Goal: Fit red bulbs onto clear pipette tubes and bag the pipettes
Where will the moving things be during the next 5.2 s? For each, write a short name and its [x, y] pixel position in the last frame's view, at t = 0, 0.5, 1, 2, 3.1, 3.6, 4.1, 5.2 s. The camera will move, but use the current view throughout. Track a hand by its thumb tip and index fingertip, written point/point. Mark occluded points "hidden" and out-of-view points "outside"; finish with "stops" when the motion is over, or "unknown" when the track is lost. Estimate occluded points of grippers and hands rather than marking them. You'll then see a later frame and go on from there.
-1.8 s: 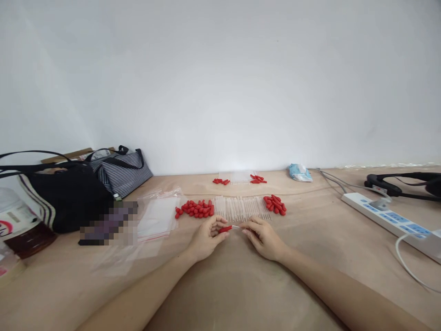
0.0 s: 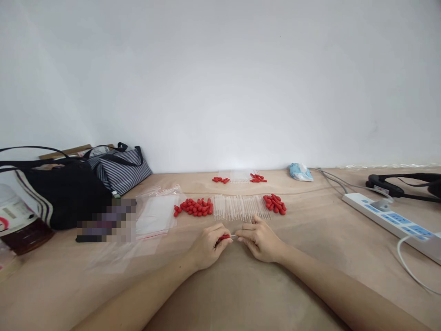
red rubber bulb: [224, 237] [225, 234] [224, 219] [281, 193] [318, 207] [304, 192] [302, 197] [267, 190]
clear pipette tube: [236, 237] [235, 235] [239, 223] [288, 202] hidden hidden hidden hidden
left hand: [230, 238]/[230, 245] [230, 235]/[230, 241] [223, 229]/[222, 214] [225, 235]/[227, 237] [225, 234]/[227, 236] [230, 208]/[226, 209] [232, 204]/[224, 204] [222, 227]/[226, 229]
right hand: [241, 238]/[236, 241] [239, 237]/[232, 237] [248, 225]/[245, 226] [289, 205]/[288, 207] [283, 198]/[282, 201] [303, 196]/[302, 191] [301, 199]/[304, 201] [244, 225]/[240, 225]

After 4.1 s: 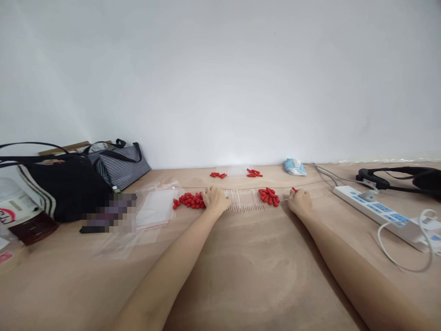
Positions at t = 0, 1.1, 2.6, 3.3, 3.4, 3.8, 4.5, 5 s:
red rubber bulb: [294, 190] [260, 183] stops
red rubber bulb: hidden [235, 210] [234, 223] [234, 222] [234, 216] [240, 196] [274, 189] [281, 191]
clear pipette tube: hidden [225, 214] [227, 224] [228, 224] [227, 219] [232, 211] hidden hidden
left hand: [229, 197]/[221, 197] [218, 217]/[223, 220] [220, 226]/[227, 226] [225, 226]/[231, 226] [225, 223]/[230, 221] [228, 223]/[226, 214] [227, 228]/[228, 229] [221, 212]/[218, 214]
right hand: [294, 192]/[297, 194] [239, 216]/[236, 216] [237, 229]/[232, 230] [234, 227]/[232, 228] [233, 223]/[232, 219] [239, 204]/[237, 208] [278, 191]/[279, 195] [272, 195]/[274, 198]

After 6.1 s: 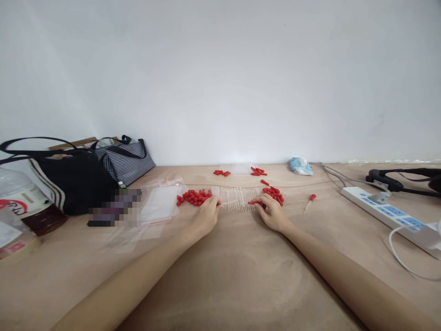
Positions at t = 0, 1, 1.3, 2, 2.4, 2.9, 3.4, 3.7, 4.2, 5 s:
red rubber bulb: [312, 197] [312, 197] [312, 197] [312, 197] [312, 197] [312, 197] [305, 194] [303, 194] [289, 192] [290, 192]
red rubber bulb: [253, 202] [243, 217] [244, 221] [242, 224] [242, 210] [262, 185] [291, 193] [287, 192] stops
clear pipette tube: [229, 202] [231, 217] [232, 220] [231, 224] [231, 216] [257, 205] [292, 205] stops
left hand: [219, 205]/[221, 207] [225, 219]/[232, 217] [225, 223]/[233, 221] [228, 227]/[234, 226] [229, 219]/[234, 219] [231, 223]/[232, 215] [230, 225]/[233, 222] [230, 225]/[234, 222] [230, 225]/[234, 223] [223, 210]/[221, 213]
right hand: [257, 206]/[251, 204] [240, 221]/[236, 220] [240, 224]/[237, 226] [239, 228]/[235, 228] [236, 218]/[237, 213] [260, 190]/[264, 182] [295, 192]/[303, 189] [302, 198]/[308, 190] [293, 193]/[295, 190] [277, 187]/[278, 188]

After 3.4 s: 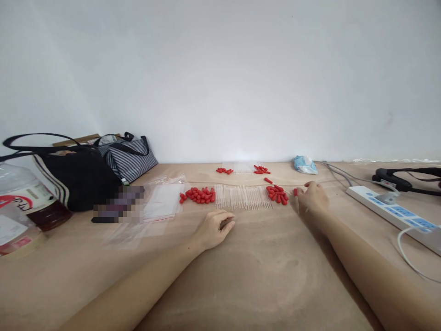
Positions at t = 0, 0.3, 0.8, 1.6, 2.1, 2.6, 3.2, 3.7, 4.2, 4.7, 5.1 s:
red rubber bulb: [309, 192] [307, 192] [293, 191] stops
red rubber bulb: hidden hidden hidden [279, 183] [250, 214] [252, 210] [246, 217] [247, 220] [248, 222] stops
left hand: [233, 223]/[237, 220] [233, 223]/[237, 220] [233, 223]/[238, 221] [226, 208]/[225, 211] [234, 194]/[228, 195] [233, 189]/[230, 191] [229, 218]/[233, 216] [227, 220]/[236, 218] [229, 223]/[239, 221] [232, 225]/[238, 222] [234, 224]/[235, 226]
right hand: [299, 191]/[307, 188] [306, 197]/[312, 189] [296, 191]/[299, 188] [281, 186]/[281, 187] [255, 219]/[253, 214] [253, 212]/[251, 212] [247, 221]/[240, 219] [244, 223]/[239, 223] [244, 226]/[240, 226] [243, 227]/[238, 225] [241, 228]/[237, 226]

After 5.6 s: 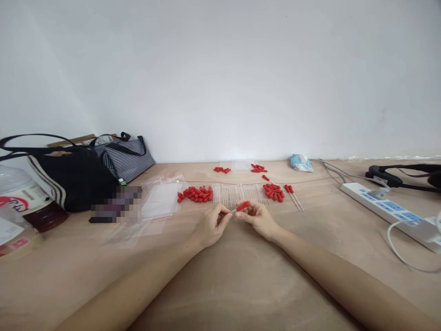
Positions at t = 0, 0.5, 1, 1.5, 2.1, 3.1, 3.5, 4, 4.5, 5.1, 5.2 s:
red rubber bulb: [265, 177] [265, 177] [265, 177] [264, 177] [283, 181] hidden hidden hidden hidden hidden hidden
red rubber bulb: [243, 206] [274, 173] [283, 185] hidden hidden hidden hidden hidden hidden hidden hidden
clear pipette tube: [232, 212] [280, 185] hidden hidden hidden hidden hidden hidden hidden hidden hidden
red rubber bulb: hidden hidden hidden hidden hidden hidden [272, 193] [259, 199] [243, 215] stops
clear pipette tube: hidden hidden hidden hidden hidden hidden hidden [242, 189] [231, 215] stops
left hand: [231, 215]/[229, 217] [230, 219]/[232, 214] [231, 223]/[233, 221] [229, 224]/[232, 223] [231, 223]/[233, 224] [242, 194]/[237, 194] [246, 190]/[240, 187] [240, 189]/[239, 190] [226, 215]/[230, 217] [227, 220]/[234, 216] [227, 220]/[235, 217]
right hand: [237, 215]/[236, 208] [273, 180]/[272, 181] [284, 187]/[285, 189] [266, 182]/[274, 183] [285, 186]/[289, 192] [276, 189]/[278, 191] [273, 191]/[274, 193] [260, 202]/[255, 200] [244, 218]/[235, 212] [240, 221]/[235, 221] [241, 221]/[235, 221]

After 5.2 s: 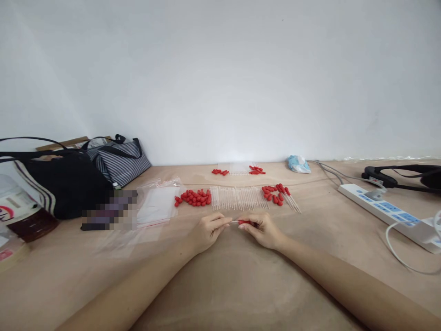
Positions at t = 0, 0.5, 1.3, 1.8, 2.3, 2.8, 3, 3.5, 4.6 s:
red rubber bulb: [244, 222] [245, 228] [244, 214] [288, 180] [285, 187] hidden hidden hidden hidden
clear pipette tube: [233, 222] [234, 227] [232, 218] [291, 196] [293, 200] hidden hidden hidden hidden
red rubber bulb: hidden hidden hidden hidden hidden hidden hidden [259, 203] [248, 218]
left hand: [226, 225]/[235, 222] [228, 230]/[235, 227] [230, 223]/[232, 217] [230, 226]/[233, 222] [231, 227]/[233, 228] [231, 229]/[228, 231] [227, 220]/[226, 221] [243, 197]/[236, 196] [212, 222]/[210, 224]
right hand: [241, 226]/[234, 226] [240, 233]/[238, 231] [236, 222]/[236, 218] [286, 186]/[285, 190] [287, 189]/[287, 189] [265, 192]/[265, 189] [265, 190]/[265, 191] [260, 207]/[258, 207] [252, 221]/[244, 218]

